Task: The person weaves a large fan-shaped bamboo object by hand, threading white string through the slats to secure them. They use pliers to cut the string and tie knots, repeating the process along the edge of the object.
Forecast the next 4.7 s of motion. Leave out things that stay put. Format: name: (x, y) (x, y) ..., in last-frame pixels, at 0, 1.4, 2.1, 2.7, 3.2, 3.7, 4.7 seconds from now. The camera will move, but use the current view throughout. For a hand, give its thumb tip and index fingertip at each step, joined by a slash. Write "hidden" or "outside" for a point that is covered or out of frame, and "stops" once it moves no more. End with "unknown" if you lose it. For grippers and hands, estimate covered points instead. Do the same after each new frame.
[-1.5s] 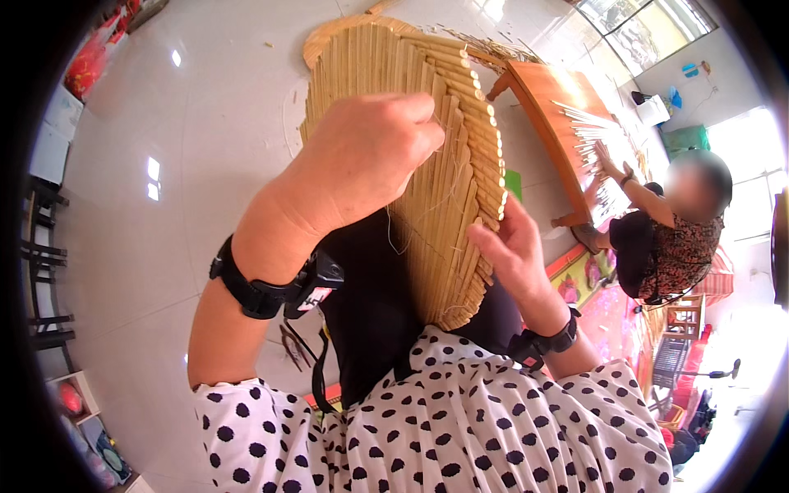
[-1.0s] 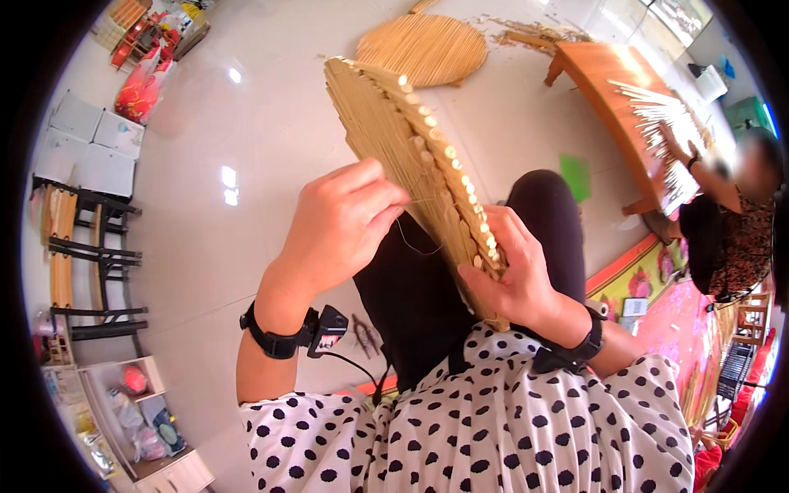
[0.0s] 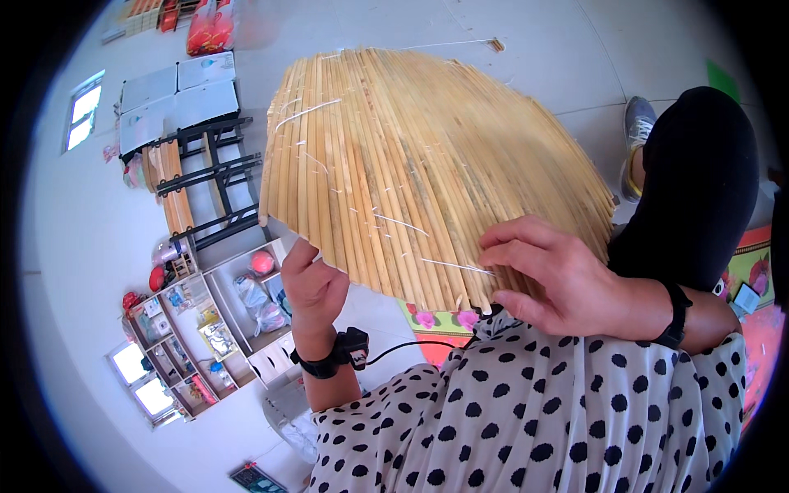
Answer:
fan-shaped bamboo piece: (425, 179) (405, 176) stops
left hand: (347, 258)/(352, 242) (372, 265)/(379, 243) (357, 270)/(359, 258) (356, 269)/(359, 259) (367, 266)/(376, 243) (371, 264)/(381, 245) (373, 262)/(383, 238)
right hand: (506, 296)/(493, 263) (448, 330)/(422, 245) (447, 324)/(425, 257) (446, 325)/(424, 271) stops

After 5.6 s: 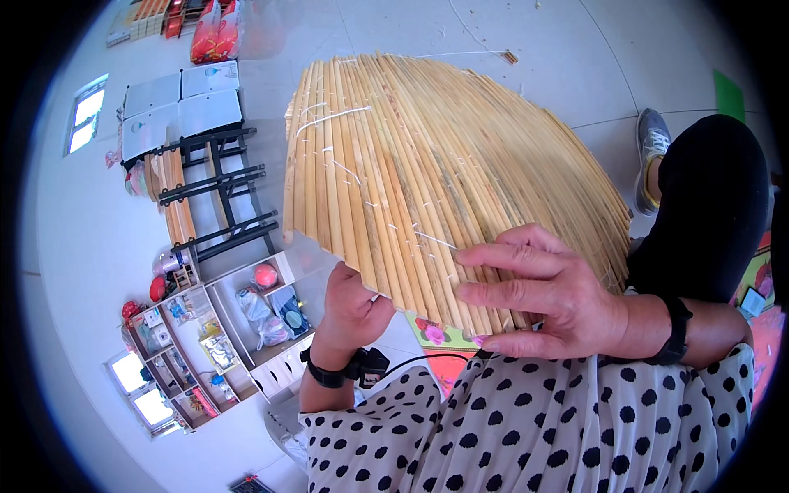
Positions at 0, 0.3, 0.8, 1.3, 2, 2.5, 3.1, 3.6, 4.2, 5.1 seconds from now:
fan-shaped bamboo piece: (444, 190) (443, 190) (438, 187) (427, 169) (469, 125) (425, 165) (427, 156) (434, 160) stops
left hand: (390, 287)/(410, 267) (396, 290)/(410, 272) (403, 284)/(414, 265) (440, 258)/(451, 239) (475, 234)/(490, 214) (432, 255)/(435, 239) (401, 258)/(411, 241) (394, 269)/(397, 249) (389, 274)/(396, 254) (397, 264)/(401, 245)
right hand: (489, 351)/(463, 295) (488, 349)/(460, 290) (492, 345)/(459, 302) (526, 321)/(501, 266) (580, 298)/(566, 220) (510, 335)/(490, 273) (495, 333)/(473, 277) (491, 338)/(467, 280) (495, 341)/(460, 278) (499, 341)/(461, 276)

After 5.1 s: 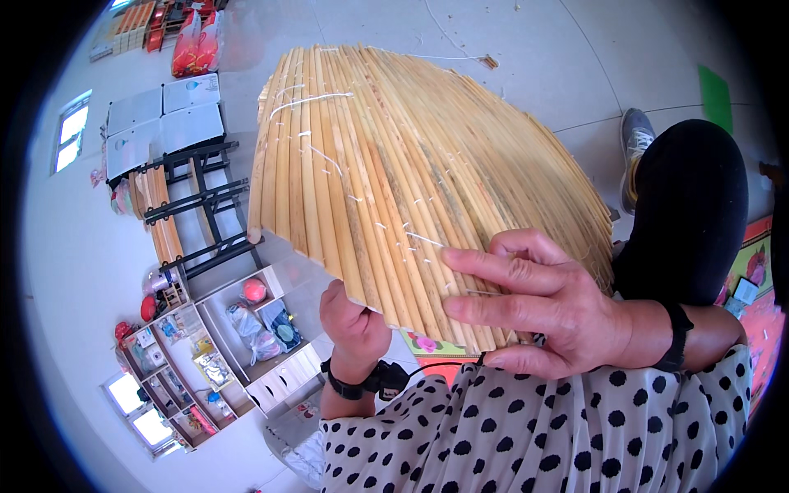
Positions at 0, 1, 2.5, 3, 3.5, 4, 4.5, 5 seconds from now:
fan-shaped bamboo piece: (419, 192) (420, 187) (431, 189) (441, 186) (449, 200) (452, 123) (560, 0) outside
left hand: (384, 288)/(387, 270) (388, 282)/(392, 273) (410, 284)/(393, 255) (404, 280)/(372, 251) (321, 218)/(307, 130) (353, 86)/(344, 57) outside (636, 176)/(623, 113)
right hand: (488, 365)/(448, 307) (487, 368)/(455, 304) (482, 363)/(452, 301) (482, 345)/(450, 291) (492, 301)/(443, 273) (612, 90)/(601, 23) outside unknown

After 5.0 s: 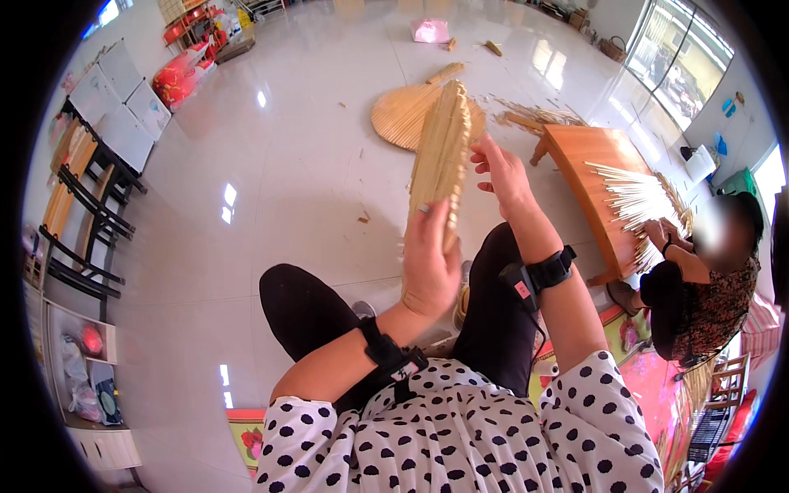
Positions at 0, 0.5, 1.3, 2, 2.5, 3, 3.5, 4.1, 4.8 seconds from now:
fan-shaped bamboo piece: (441, 160) (428, 202) (430, 220) (431, 215) (435, 213) (427, 204) stops
dark metal pliers: hidden hidden (323, 355) (297, 337) (423, 258) (465, 253) (461, 251) (347, 238) (344, 297)
long metal needle: hidden hidden hidden hidden hidden (470, 178) (460, 179) (334, 206) (402, 250)
left hand: (451, 239)/(442, 199) (486, 311)/(493, 253) (332, 369)/(319, 360) (300, 341)/(304, 336) (418, 287)/(420, 286) (467, 285)/(463, 278) (460, 282)/(454, 281) (355, 273)/(353, 279) (350, 304)/(346, 303)
right hand: (483, 136)/(471, 153) (478, 182)/(487, 189) (508, 203)/(528, 207) (491, 217)/(509, 226) (492, 211)/(501, 215) (480, 203)/(488, 204) (477, 205)/(490, 203) (488, 183)/(491, 150) (422, 268)/(420, 270)

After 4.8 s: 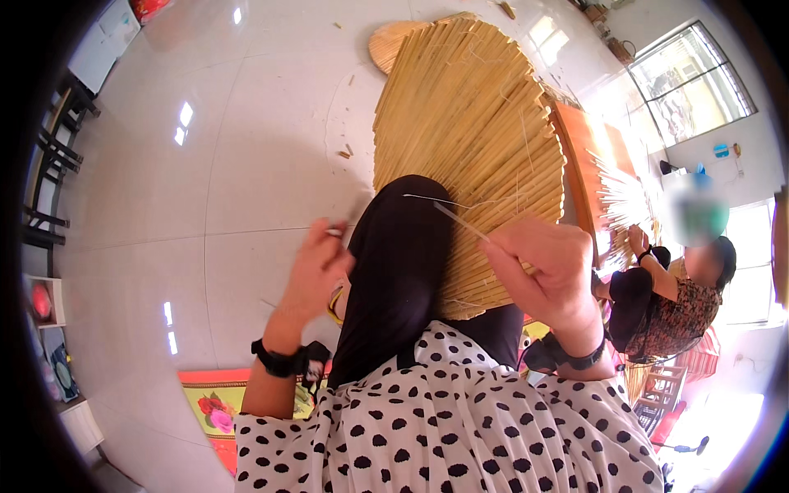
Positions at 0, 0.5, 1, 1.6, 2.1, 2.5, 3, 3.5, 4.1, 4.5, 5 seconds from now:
fan-shaped bamboo piece: (471, 160) (471, 160) (471, 160) (471, 160) (471, 160) (471, 160) (471, 160) (471, 160) (471, 160) (471, 160) (459, 147)
dark metal pliers: (333, 253) (279, 309) hidden hidden hidden hidden hidden hidden hidden hidden hidden
long metal needle: (460, 222) (450, 338) (550, 224) (541, 179) (488, 78) (472, 63) (467, 56) hidden hidden hidden hidden
white string: (450, 203) (450, 203) (458, 204) (441, 202) (411, 196) (213, 181) (257, 173) (326, 164) hidden hidden hidden
left hand: (341, 263)/(335, 261) (274, 308)/(266, 306) (458, 212)/(462, 173) (447, 201)/(445, 212) (409, 107)/(408, 142) unknown
right hand: (493, 253)/(493, 256) (495, 338)/(495, 332) (558, 254)/(549, 249) (552, 207)/(535, 208) (554, 128)/(536, 128) (540, 113)/(520, 114) (535, 103)/(516, 110) (506, 124)/(483, 126) (484, 169)/(469, 152) (470, 166)/(452, 131) (517, 253)/(512, 265)

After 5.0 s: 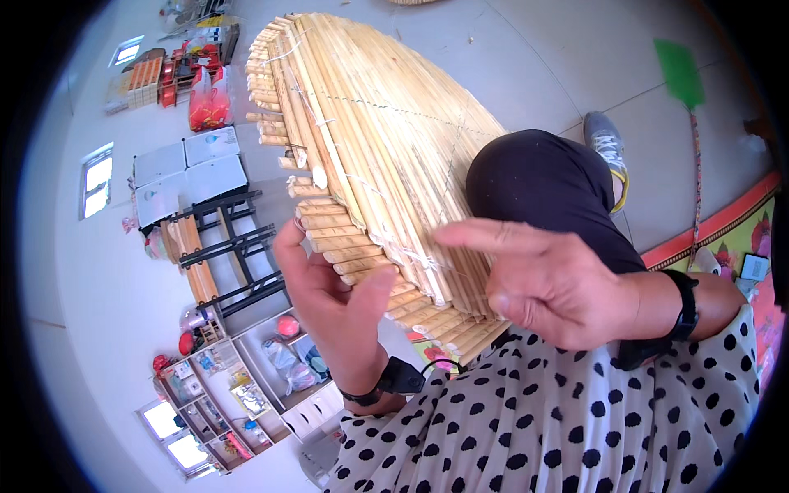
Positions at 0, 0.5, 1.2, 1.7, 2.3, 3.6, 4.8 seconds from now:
long metal needle: hidden hidden (487, 331) (488, 393) (452, 400) hidden hidden
white string: hidden hidden (289, 260) (366, 268) (367, 347) (331, 357) (263, 354)
left hand: (375, 267)/(311, 214) (349, 270)/(307, 211) (282, 288)/(288, 239) (319, 307)/(322, 305) (409, 401)/(387, 402) (354, 424)/(324, 425) (271, 355)/(246, 351)
right hand: (491, 297)/(503, 303) (498, 341)/(512, 339) (513, 330)/(527, 326) (505, 400)/(509, 402) (468, 414)/(459, 427) (411, 403)/(391, 400) (319, 484)/(343, 473)

